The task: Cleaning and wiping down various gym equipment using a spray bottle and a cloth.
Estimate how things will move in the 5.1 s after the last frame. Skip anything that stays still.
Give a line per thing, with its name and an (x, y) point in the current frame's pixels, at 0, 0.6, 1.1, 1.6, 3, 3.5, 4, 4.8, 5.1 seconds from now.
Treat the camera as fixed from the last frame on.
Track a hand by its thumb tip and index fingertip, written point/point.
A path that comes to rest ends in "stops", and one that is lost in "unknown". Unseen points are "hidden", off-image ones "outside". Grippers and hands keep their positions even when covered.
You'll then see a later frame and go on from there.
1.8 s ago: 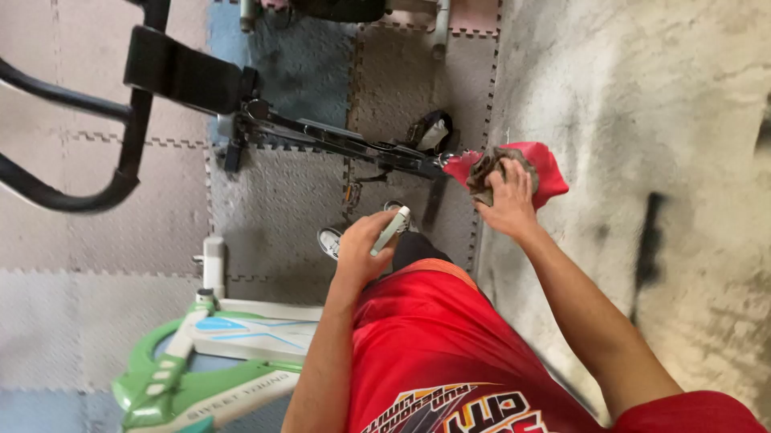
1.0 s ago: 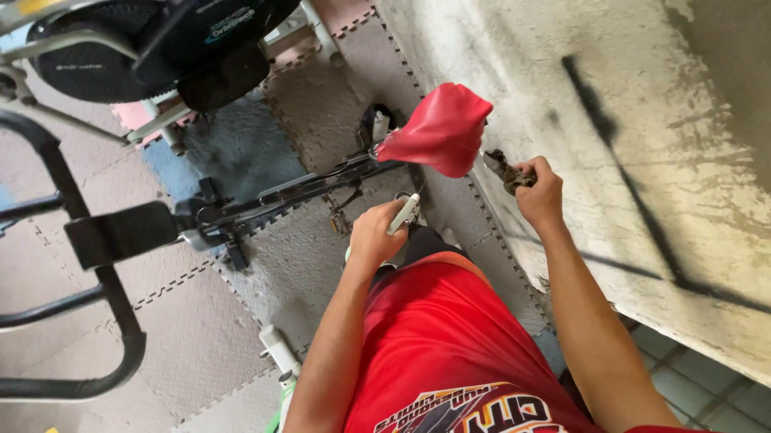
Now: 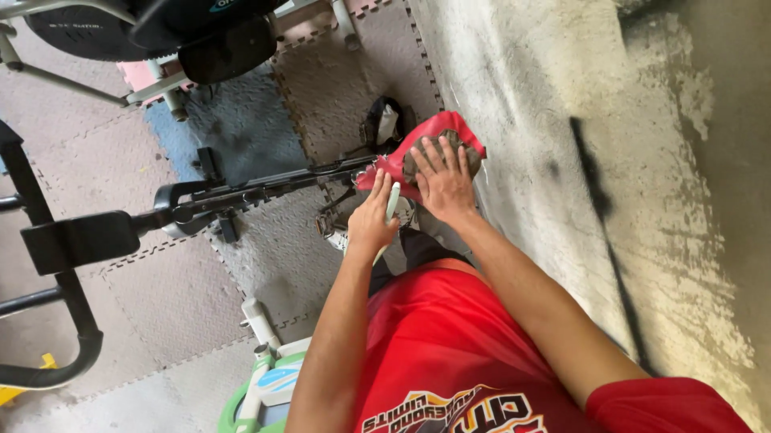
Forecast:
pale green spray bottle: (390, 209) (388, 208) (388, 209) (386, 203) (358, 230) (348, 248) (361, 238) (324, 265) (350, 260)
gray-brown cloth: (441, 158) (443, 128) (434, 118) (430, 154) (399, 166) (357, 179) (446, 171) (414, 216) (410, 275)
left hand: (393, 220)/(387, 172) (391, 212)/(389, 172) (392, 214)/(385, 171) (388, 208)/(387, 171) (363, 226)/(349, 190) (354, 246)/(338, 217) (367, 243)/(362, 216) (323, 272)/(333, 253) (351, 264)/(355, 248)
right hand: (418, 174)/(414, 147) (450, 132)/(447, 118) (438, 109)/(430, 109) (409, 185)/(398, 163) (394, 181)/(379, 173) (368, 186)/(348, 158) (433, 195)/(420, 175) (426, 221)/(436, 210) (421, 279)/(424, 271)

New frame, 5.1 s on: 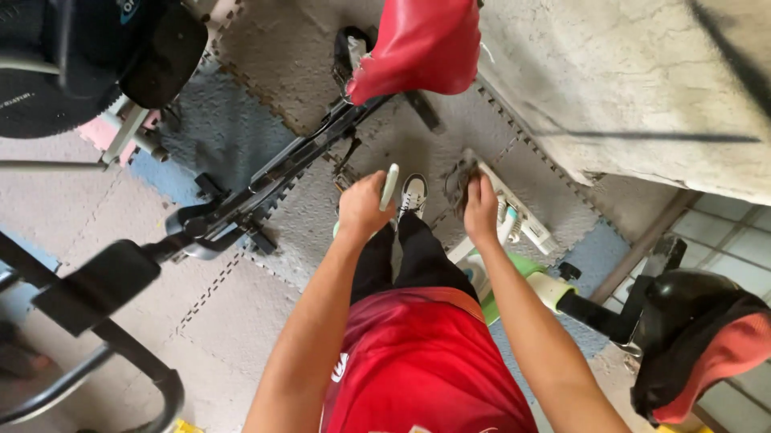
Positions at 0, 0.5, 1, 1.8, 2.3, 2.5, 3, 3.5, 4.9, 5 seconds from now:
pale green spray bottle: (387, 192) (377, 180) (369, 161) (359, 153) (352, 156) (350, 157) (344, 157) (341, 160) (351, 159) (352, 160)
gray-brown cloth: (458, 183) (437, 179) (387, 200) (389, 106) (361, 123) (376, 116) (365, 124) hidden hidden hidden
left hand: (390, 196)/(385, 177) (378, 181)/(373, 171) (371, 160)/(369, 143) (361, 151)/(363, 129) (354, 153)/(355, 134) (353, 153)/(354, 134) (349, 153)/(346, 135) (346, 155)/(343, 139) (357, 154)/(355, 147) (358, 155)/(357, 149)
right hand: (473, 180)/(472, 172) (449, 179)/(448, 172) (400, 198)/(400, 193) (403, 99)/(402, 84) (375, 113)/(372, 112) (393, 102)/(386, 104) (375, 119)/(373, 116) (373, 128)/(373, 123) (387, 122)/(384, 122) (374, 117)/(373, 117)

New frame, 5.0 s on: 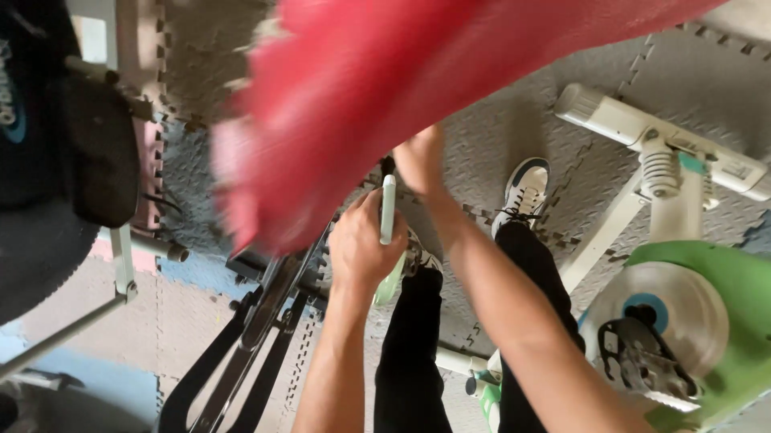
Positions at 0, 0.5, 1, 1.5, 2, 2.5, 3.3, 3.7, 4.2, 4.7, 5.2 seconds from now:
pale green spray bottle: (387, 229) (401, 240) (443, 214) (447, 179) (429, 201) (442, 185) (448, 179) (460, 179) (461, 172) (457, 168) (467, 167)
gray-brown cloth: hidden hidden hidden (417, 24) (392, 62) (420, 28) (421, 32) (453, 31) (498, 68) (490, 70) (478, 54)
left hand: (395, 214)/(388, 201) (412, 194)/(402, 191) (451, 149)/(442, 132) (452, 133)/(445, 121) (438, 157)/(428, 149) (439, 144)/(434, 133) (443, 140)/(436, 123) (459, 142)/(448, 124) (463, 135)/(451, 122) (459, 130)/(449, 119) (470, 136)/(460, 119)
right hand: (398, 110)/(397, 110) (387, 109)/(391, 103) (403, 90)/(399, 68) (430, 36)/(424, 39) (408, 90)/(394, 70) (423, 53)/(427, 29) (417, 59)/(429, 35) (458, 42)/(459, 36) (492, 76)/(504, 64) (484, 95)/(490, 72) (478, 81)/(472, 61)

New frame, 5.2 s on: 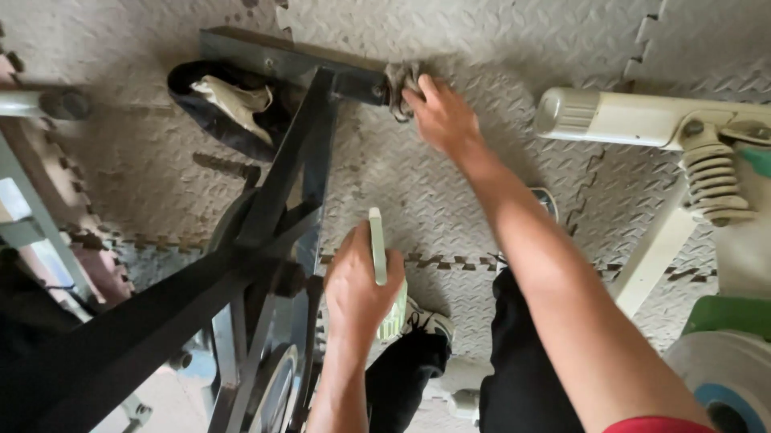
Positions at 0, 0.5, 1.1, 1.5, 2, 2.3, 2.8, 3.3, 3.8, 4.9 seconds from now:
pale green spray bottle: (390, 295) (403, 295) (395, 293) (390, 298) (379, 307) (359, 275) (365, 279) (370, 280) stops
gray-brown cloth: (405, 88) (401, 76) (338, 66) (343, 83) (344, 103) (345, 105) (328, 139) (325, 139) (320, 169) (325, 152)
left hand: (387, 248)/(369, 225) (397, 247)/(386, 234) (401, 267)/(377, 246) (394, 273)/(363, 239) (386, 282)/(352, 242) (376, 239)/(357, 230) (376, 236)/(360, 236) (372, 234)/(359, 251) (370, 238)/(358, 242) (376, 241)/(363, 242)
right hand: (417, 121)/(400, 99) (410, 106)/(405, 91) (369, 95)/(342, 71) (366, 93)/(351, 84) (358, 119)/(351, 111) (360, 122)/(353, 113) (346, 148)/(330, 144) (340, 135)/(317, 133) (331, 172)/(313, 162) (343, 150)/(317, 141)

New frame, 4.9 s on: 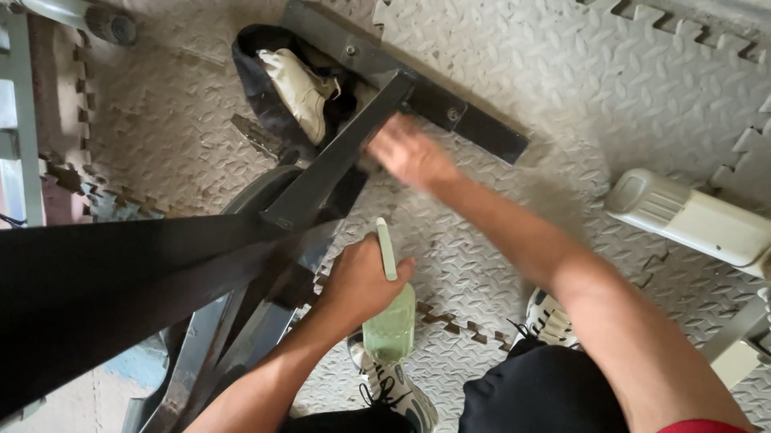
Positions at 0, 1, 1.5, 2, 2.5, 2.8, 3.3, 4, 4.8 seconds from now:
pale green spray bottle: (389, 313) (392, 306) (412, 264) (417, 256) (412, 255) (417, 261) (425, 262) (431, 264) (445, 380)
gray-brown cloth: (371, 154) (366, 57) (449, 95) (352, 73) (360, 53) (387, 56) (464, 122) (490, 136) (519, 228)
left hand: (411, 264)/(392, 262) (413, 264)/(391, 252) (438, 218)/(411, 211) (439, 213)/(414, 200) (435, 212)/(407, 201) (442, 218)/(416, 204) (450, 221)/(424, 207) (458, 226)/(433, 209) (497, 333)/(466, 293)
right hand: (392, 158)/(366, 140) (397, 57)/(368, 71) (464, 116)/(450, 103) (364, 67)/(351, 73) (377, 51)/(355, 57) (424, 57)/(413, 62) (484, 149)/(470, 127) (498, 159)/(512, 141) (535, 234)/(535, 221)

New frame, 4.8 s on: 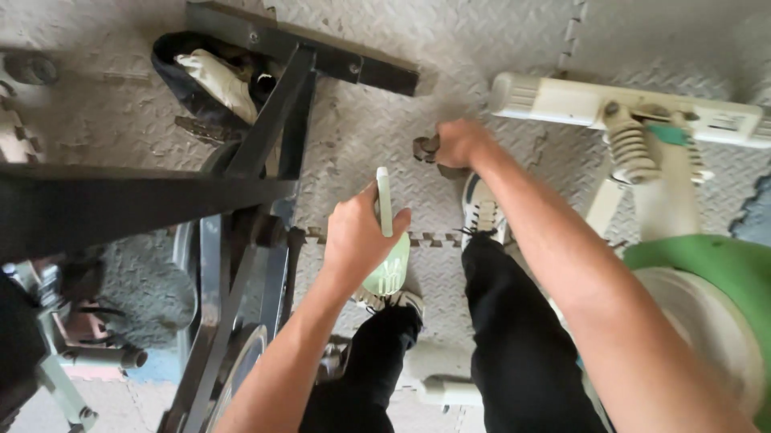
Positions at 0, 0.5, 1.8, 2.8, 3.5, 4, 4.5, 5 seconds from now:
pale green spray bottle: (387, 255) (402, 367) hidden hidden hidden hidden hidden hidden
gray-brown cloth: (431, 152) (462, 206) hidden hidden hidden hidden hidden hidden
black exercise bike with red seat: (239, 265) (239, 265) (239, 265) outside outside outside outside hidden
left hand: (409, 216)/(386, 199) (438, 299)/(405, 272) unknown
right hand: (442, 152)/(442, 143) (480, 213)/(480, 201) unknown

